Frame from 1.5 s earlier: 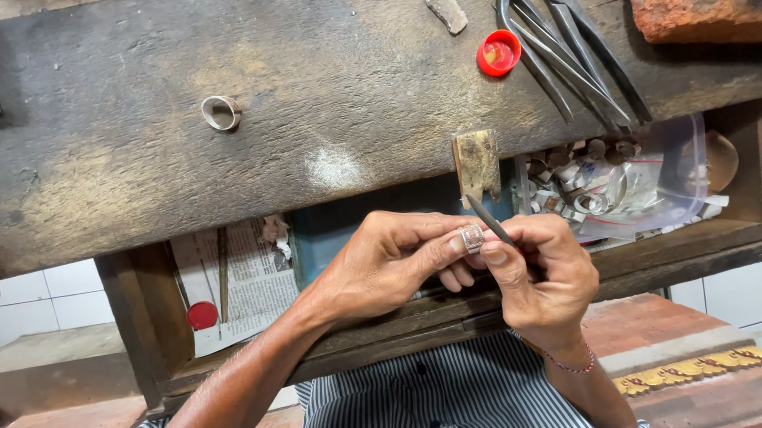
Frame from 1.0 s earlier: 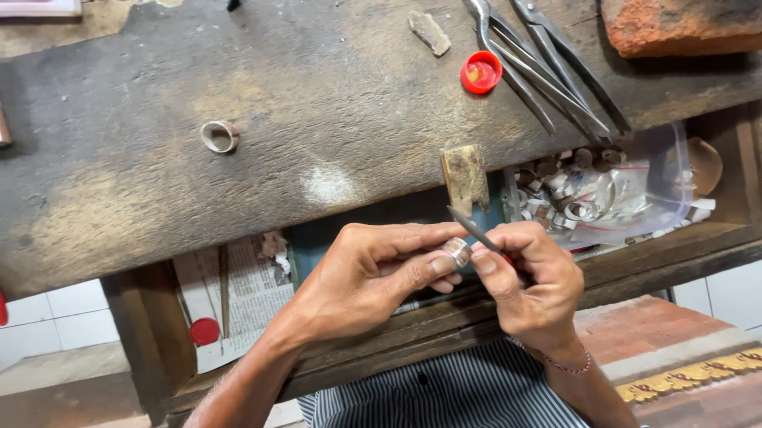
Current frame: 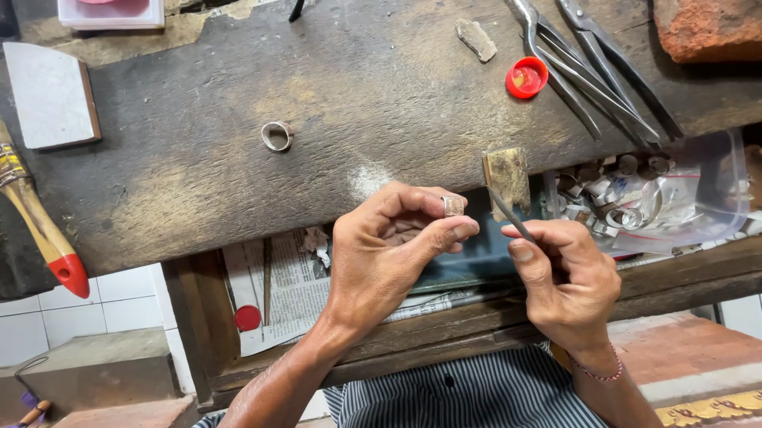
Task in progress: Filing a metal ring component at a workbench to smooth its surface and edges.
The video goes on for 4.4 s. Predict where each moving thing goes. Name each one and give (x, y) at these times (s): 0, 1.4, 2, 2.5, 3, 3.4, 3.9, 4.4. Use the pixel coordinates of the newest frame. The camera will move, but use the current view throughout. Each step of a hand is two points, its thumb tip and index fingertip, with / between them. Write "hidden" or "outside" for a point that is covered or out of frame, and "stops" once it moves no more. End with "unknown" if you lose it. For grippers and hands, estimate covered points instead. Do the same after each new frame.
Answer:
silver ring: (452, 207) (440, 238) (436, 258) (428, 267) (437, 226) (453, 179) (454, 187) (443, 223)
red-handled needle file: (526, 235) (521, 133) stops
left hand: (466, 231)/(447, 219) (459, 248)/(449, 239) (460, 274)/(437, 265) (444, 291)/(434, 269) (441, 298)/(438, 241) (431, 257)/(432, 258) (445, 251)/(402, 271) (447, 271)/(455, 228)
right hand: (521, 242)/(521, 231) (538, 119)/(519, 109) (478, 277)/(463, 257) (445, 277)/(434, 264) (441, 240)/(458, 215) (445, 192)/(465, 172) (459, 204)/(472, 177) (458, 235)/(463, 213)

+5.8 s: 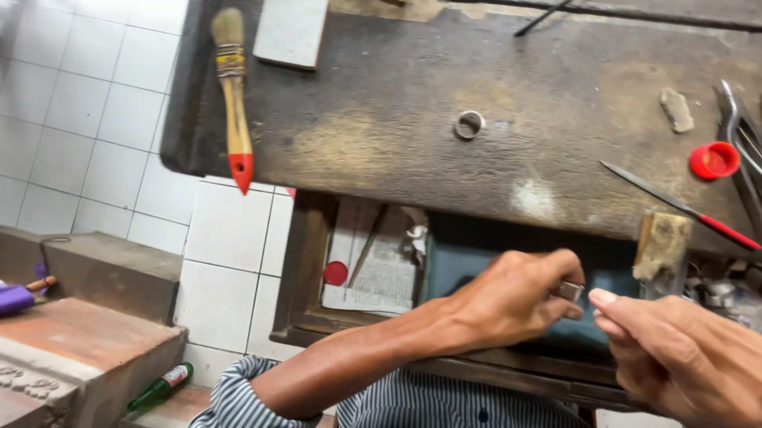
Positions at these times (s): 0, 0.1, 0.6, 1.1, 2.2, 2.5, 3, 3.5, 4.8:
silver ring: (569, 290) (571, 292) hidden hidden (594, 289) (591, 286) (612, 281) (614, 276) (608, 302)
left hand: (571, 308)/(576, 288) (573, 312)/(577, 291) (581, 314)/(599, 315) (608, 334)/(632, 294) (596, 310)/(608, 282) (599, 310)/(600, 281) (613, 289)/(614, 278) (613, 279)/(614, 277) (609, 321)/(624, 294)
right hand: (623, 335)/(607, 293) (615, 314)/(585, 271) (420, 181)/(387, 176) (450, 247)/(399, 226) (574, 333)/(581, 329) (579, 329)/(582, 325) (582, 326)/(587, 325) (612, 321)/(608, 315) (624, 318)/(621, 311)

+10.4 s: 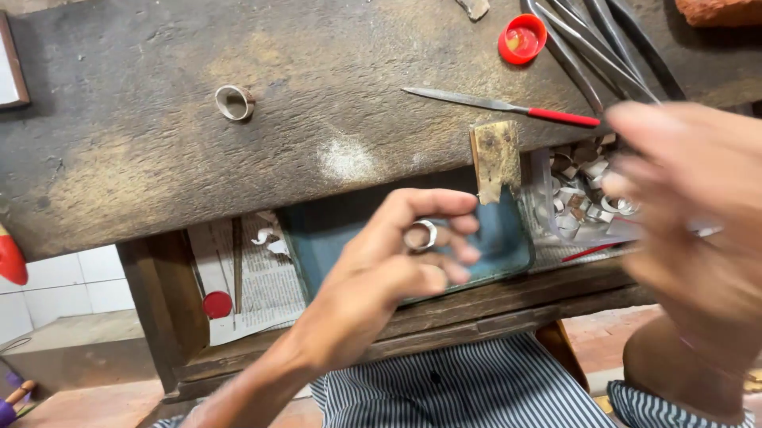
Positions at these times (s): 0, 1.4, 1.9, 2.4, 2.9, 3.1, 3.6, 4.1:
silver ring: (420, 235) (444, 235) (443, 225) (480, 197) (482, 197) (483, 197) (475, 189) (361, 200)
red-handled needle file: (502, 106) (579, 128) (579, 200) (561, 208) (539, 213) (525, 216) (529, 214) (430, 199)
left hand: (434, 291)/(463, 207) (473, 262)/(432, 223) (474, 253)/(431, 216) (498, 227)/(472, 180) (502, 222)/(480, 186) (501, 219)/(483, 186) (478, 198)/(463, 172) (379, 227)/(351, 183)
right hand: (612, 137)/(589, 112) (588, 124)/(586, 145) (609, 202)/(605, 206) (578, 230)/(577, 204) (562, 236)/(551, 216) (566, 241)/(538, 219) (551, 254)/(538, 221) (471, 240)/(442, 203)

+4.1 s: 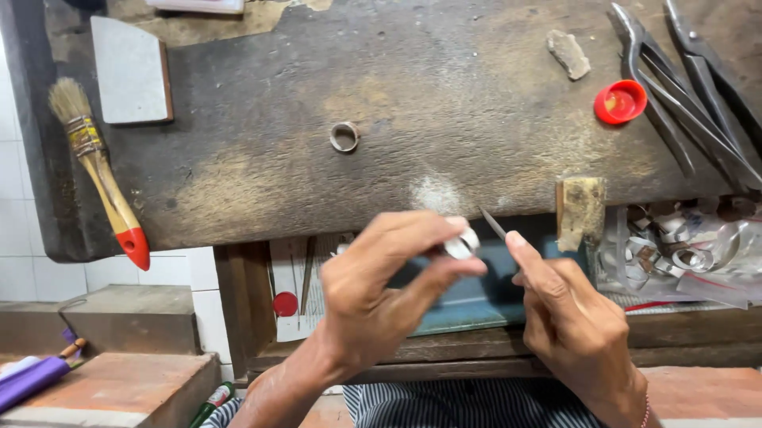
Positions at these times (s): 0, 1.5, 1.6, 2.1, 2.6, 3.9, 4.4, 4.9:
silver ring: (461, 243) (472, 239) (472, 240) (472, 240) (476, 245) (458, 232) (448, 230) (444, 229)
left hand: (473, 268)/(456, 227) (474, 263)/(470, 223) (474, 263)/(469, 224) (477, 266)/(471, 226) (480, 268)/(473, 227) (453, 259)/(456, 219) (445, 255)/(445, 219) (457, 259)/(441, 215)
right hand: (540, 280)/(519, 244) (529, 273)/(514, 239) stops

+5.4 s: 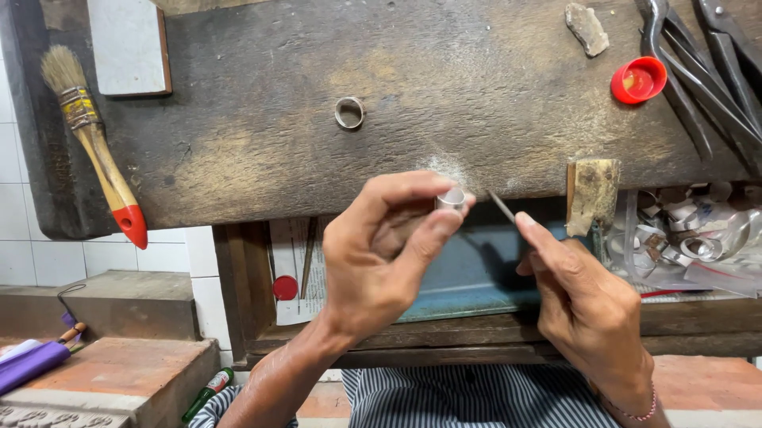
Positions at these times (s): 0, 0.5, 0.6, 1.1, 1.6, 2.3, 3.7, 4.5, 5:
silver ring: (450, 199) (453, 190) (454, 190) (453, 189) (453, 187) (456, 186) stops
red-handled needle file: (516, 220) (520, 219) (521, 215) (490, 225) (486, 220) (474, 202) (494, 216) (479, 196) (481, 207)
left hand: (450, 223)/(444, 195) (457, 199)/(455, 187) (457, 197)/(451, 179) (460, 199)/(444, 177) (458, 198)/(441, 181) (462, 194)/(445, 180) stops
right hand: (540, 260)/(527, 223) (542, 255)/(532, 219) (542, 254)/(533, 217) (520, 262)/(502, 228) (514, 253)/(495, 223) (499, 241)/(482, 207) (520, 254)/(505, 218) (508, 232)/(487, 201) (510, 240)/(489, 207)

